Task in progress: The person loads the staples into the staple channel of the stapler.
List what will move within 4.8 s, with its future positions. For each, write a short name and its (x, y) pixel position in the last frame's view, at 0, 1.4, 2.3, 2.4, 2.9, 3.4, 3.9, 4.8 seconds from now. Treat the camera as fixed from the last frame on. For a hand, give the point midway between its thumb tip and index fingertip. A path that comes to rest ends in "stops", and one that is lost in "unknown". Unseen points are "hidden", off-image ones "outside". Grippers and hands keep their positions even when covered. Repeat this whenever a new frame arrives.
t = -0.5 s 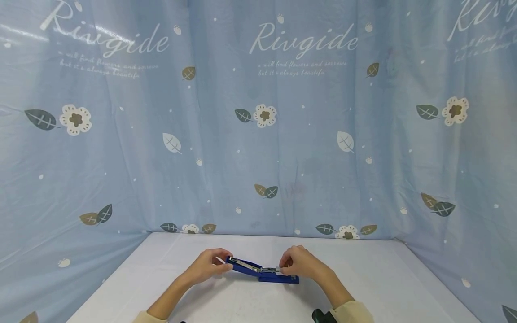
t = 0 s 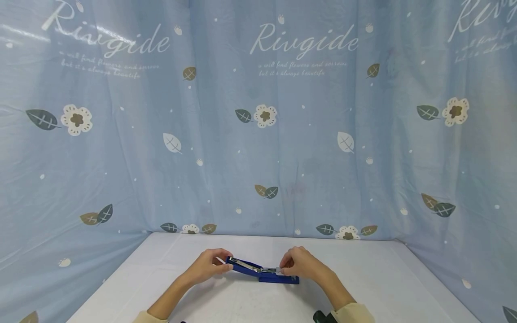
left hand: (230, 266) (230, 266) (230, 265) (230, 265) (233, 258) (244, 249) (259, 247) (273, 249)
right hand: (279, 275) (295, 281) stops

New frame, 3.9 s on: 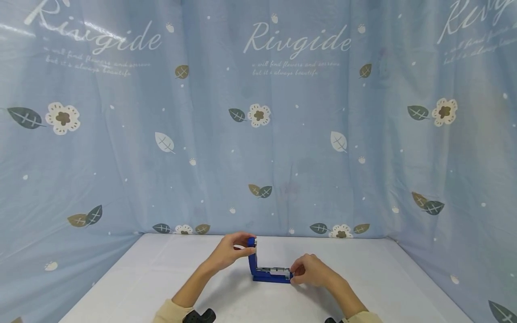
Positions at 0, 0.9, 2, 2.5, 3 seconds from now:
blue stapler: (263, 270) (266, 269) (275, 271) stops
left hand: (253, 247) (267, 249) (285, 266) (283, 270) (281, 270)

